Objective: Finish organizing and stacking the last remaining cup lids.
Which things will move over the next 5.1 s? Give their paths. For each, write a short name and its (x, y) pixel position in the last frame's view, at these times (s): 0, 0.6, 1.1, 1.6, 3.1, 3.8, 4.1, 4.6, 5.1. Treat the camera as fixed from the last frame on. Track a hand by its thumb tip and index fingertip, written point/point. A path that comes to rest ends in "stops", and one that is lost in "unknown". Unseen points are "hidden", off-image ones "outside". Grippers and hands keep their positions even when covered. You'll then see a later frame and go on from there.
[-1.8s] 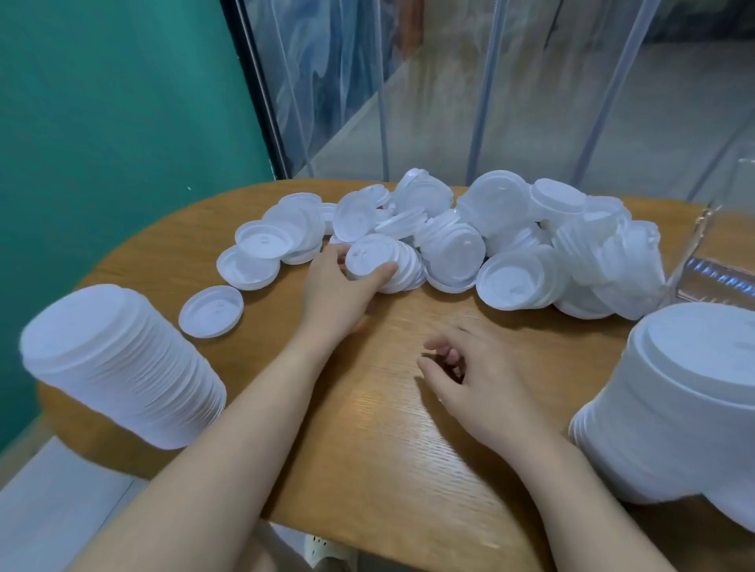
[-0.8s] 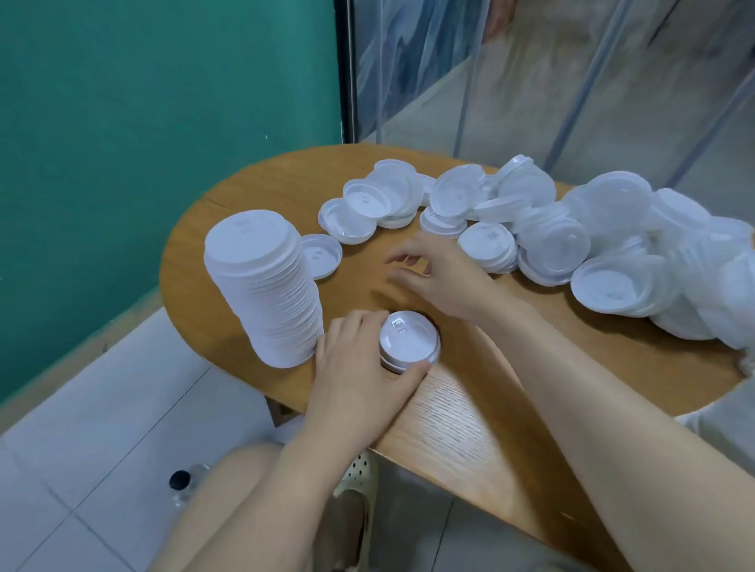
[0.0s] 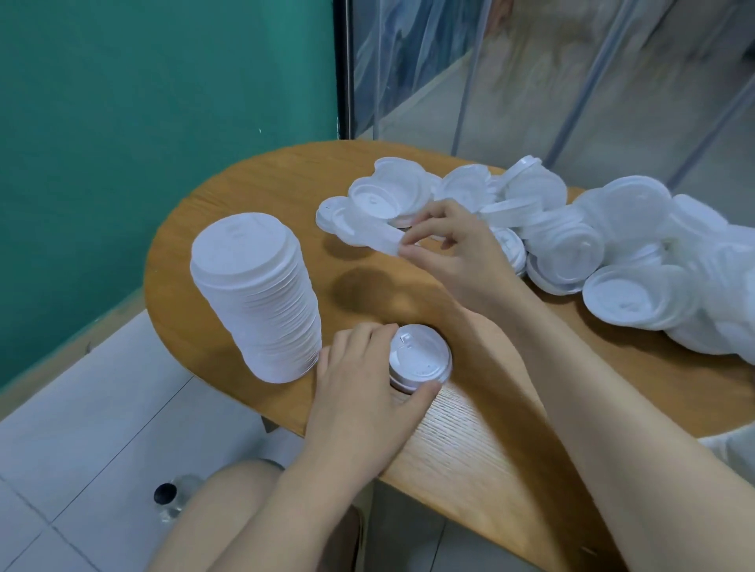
white plastic cup lid: (377, 233) (482, 308) (487, 310) (436, 346) (426, 343) (422, 342) (422, 349) hidden hidden
white plastic cup lid: (375, 198) (375, 198) (375, 198) (375, 198) (378, 201) (443, 220) (458, 303) (449, 319) (441, 336)
left hand: (440, 376)/(407, 325) (451, 379)/(419, 321) (446, 388)/(422, 334) (448, 390)/(405, 305) (446, 375)/(415, 320) (443, 374)/(411, 318) (447, 375)/(414, 318) stops
right hand: (401, 251)/(401, 252) (507, 286)/(490, 273) (471, 334)/(494, 285) (438, 381)/(436, 315) (381, 220)/(383, 207) (459, 216)/(450, 220) (489, 291)/(477, 275) (477, 295)/(458, 290) (471, 308)/(444, 305)

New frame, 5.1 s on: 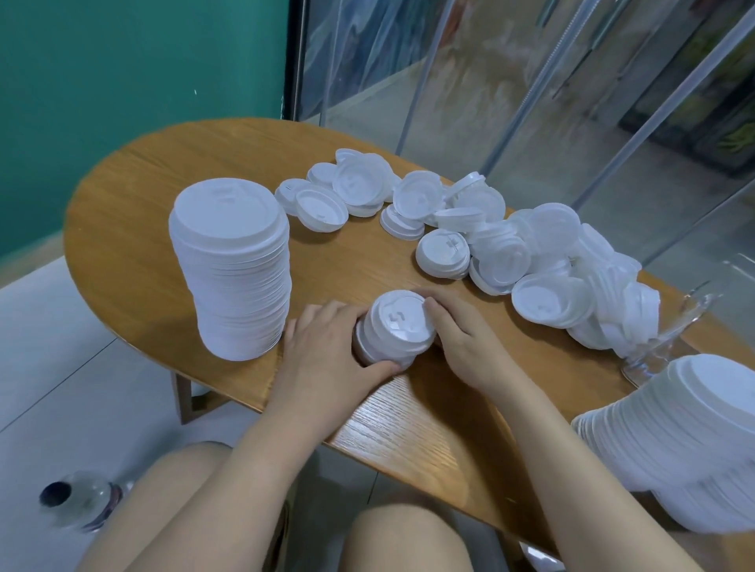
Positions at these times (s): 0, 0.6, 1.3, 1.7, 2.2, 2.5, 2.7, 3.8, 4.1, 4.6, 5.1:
white plastic cup lid: (401, 322) (389, 332) (384, 327) (382, 313) (384, 317) (388, 324) (389, 327) hidden hidden hidden hidden
white plastic cup lid: (320, 206) (320, 206) (320, 206) (319, 205) (349, 220) (394, 258) (412, 276) (414, 299) (401, 320) (396, 322) (393, 328)
right hand: (429, 298)/(405, 295) (408, 314)/(392, 310) (380, 251)/(383, 249) (314, 226)/(319, 197) (364, 230)/(369, 237) (399, 278)/(415, 277) (418, 294)/(446, 293) (434, 292)/(423, 255) (412, 307)/(407, 283) (393, 347)/(402, 292) (405, 328)/(398, 298)

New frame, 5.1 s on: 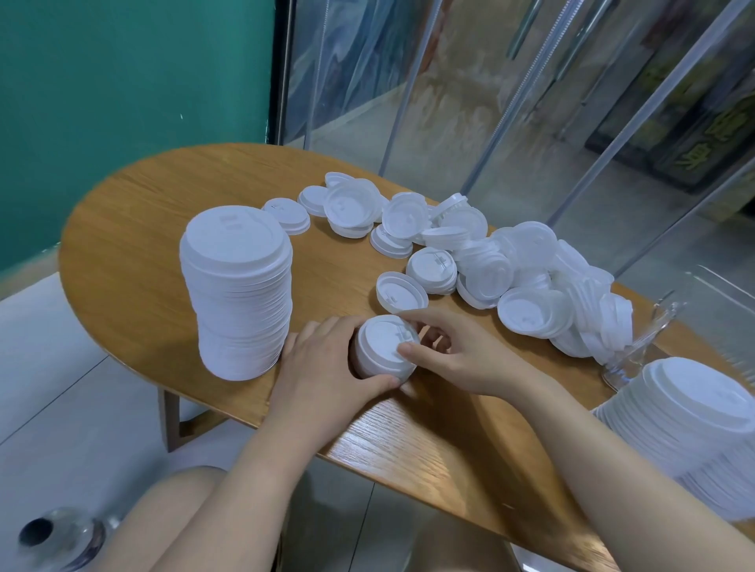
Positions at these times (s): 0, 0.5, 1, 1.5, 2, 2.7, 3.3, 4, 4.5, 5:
short stack of white cup lids: (382, 351) (382, 352) (384, 350) (384, 351) (386, 352) (385, 353) (387, 358) (387, 360) (384, 348) (374, 329)
white plastic cup lid: (401, 292) (401, 292) (405, 288) (466, 334) (458, 356) (462, 343) (404, 346) (394, 349) (389, 337) (378, 308)
left hand: (401, 374)/(374, 316) (406, 369)/(376, 315) (406, 374)/(375, 318) (406, 373)/(375, 318) (406, 374)/(375, 317) (405, 383)/(376, 324) (407, 381)/(383, 317) (408, 377)/(384, 317) (402, 366)/(376, 313) (394, 349)/(359, 303)
right hand: (400, 342)/(393, 314) (396, 347)/(392, 321) (413, 312)/(409, 295) (471, 338)/(472, 303) (450, 383)/(471, 338) (447, 366)/(471, 328) (410, 373)/(408, 319) (401, 354)/(399, 324) (400, 285)/(403, 288) (296, 231)/(304, 219)

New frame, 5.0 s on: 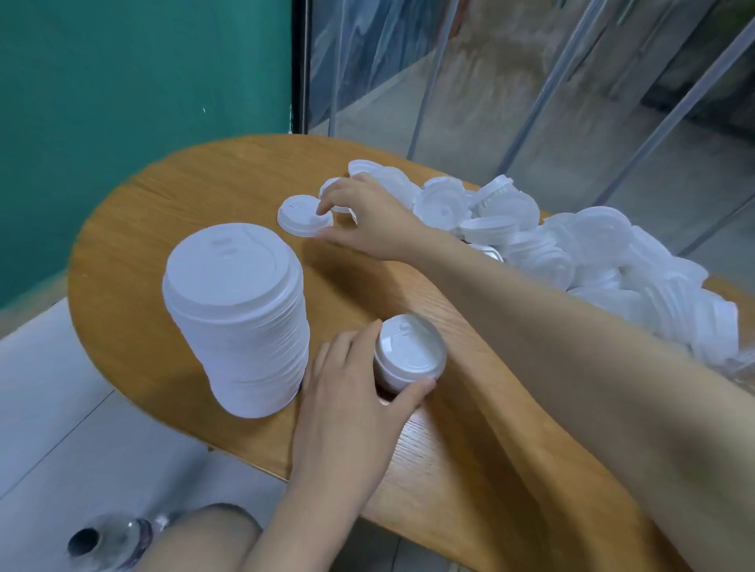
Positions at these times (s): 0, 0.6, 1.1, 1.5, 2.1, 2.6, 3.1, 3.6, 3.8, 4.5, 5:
short stack of white cup lids: (408, 353) (403, 349) (405, 357) (412, 366) (412, 371) (414, 373) (409, 358) (410, 358) (411, 358) (413, 367) (410, 370)
white plastic cup lid: (304, 216) (301, 217) (378, 255) (430, 359) (420, 373) (420, 371) (407, 348) (408, 345) (413, 351) (418, 369) (413, 372)
white plastic cup lid: (390, 186) (390, 186) (390, 186) (390, 186) (390, 186) (390, 186) (377, 197) (381, 209) (394, 222) (455, 272) (435, 328)
white plastic cup lid: hidden hidden hidden hidden hidden hidden hidden hidden (396, 245) (392, 277) (392, 277)
left hand: (433, 378)/(389, 320) (426, 379)/(386, 318) (430, 383)/(388, 337) (435, 394)/(402, 339) (426, 398)/(400, 339) (439, 402)/(406, 330) (436, 388)/(397, 326) (435, 394)/(399, 327) stops
right hand: (316, 233)/(325, 219) (292, 225)/(302, 197) (368, 267)/(384, 246) (422, 370)/(426, 307) (416, 385)/(416, 317) (423, 346)/(419, 316) (370, 227)/(372, 167) (373, 240)/(378, 191) (383, 252)/(394, 196) (438, 309)/(468, 235) (424, 354)/(443, 283)

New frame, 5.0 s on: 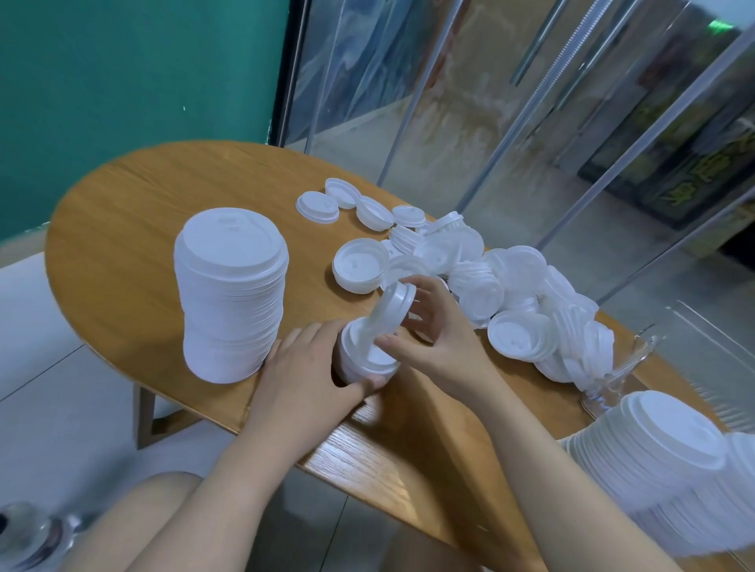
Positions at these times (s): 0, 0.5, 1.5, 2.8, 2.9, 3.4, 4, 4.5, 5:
white plastic cup lid: (388, 315) (403, 336) (382, 343) stops
white plastic cup lid: (361, 262) (361, 262) (361, 262) (362, 264) (366, 263) (436, 323) (454, 329) (442, 331) (431, 339)
white plastic cup lid: hidden hidden hidden hidden hidden (436, 332) (435, 374) stops
right hand: (377, 338)/(397, 286) (402, 360)/(411, 308) (384, 377)/(385, 315) (364, 287)/(367, 241) (366, 287)/(372, 238) (431, 344)/(447, 287) (442, 347)/(476, 286) (432, 354)/(461, 276) (418, 363)/(434, 283)

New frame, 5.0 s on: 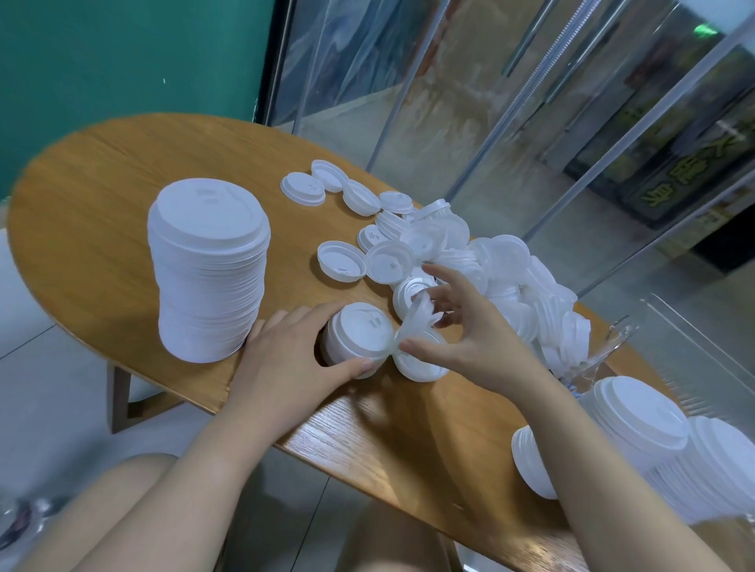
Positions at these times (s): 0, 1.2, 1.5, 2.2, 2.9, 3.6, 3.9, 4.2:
white plastic cup lid: (414, 322) (362, 329) (366, 327) (367, 331) (368, 331) hidden hidden hidden
white plastic cup lid: (421, 357) (421, 357) (418, 352) (435, 355) (441, 345) (376, 329) (367, 332) (367, 331)
left hand: (372, 358)/(347, 299) (366, 363)/(344, 298) (371, 366)/(348, 299) (372, 365)/(349, 300) (373, 364)/(349, 300) (373, 368)/(348, 307) (372, 369)/(349, 310) (374, 376)/(345, 307)
right hand: (400, 346)/(418, 267) (351, 351)/(360, 303) (413, 370)/(416, 339) (465, 352)/(460, 340) (427, 362)/(445, 332) (368, 358)/(385, 297) (359, 364)/(376, 300) (394, 348)/(409, 305)

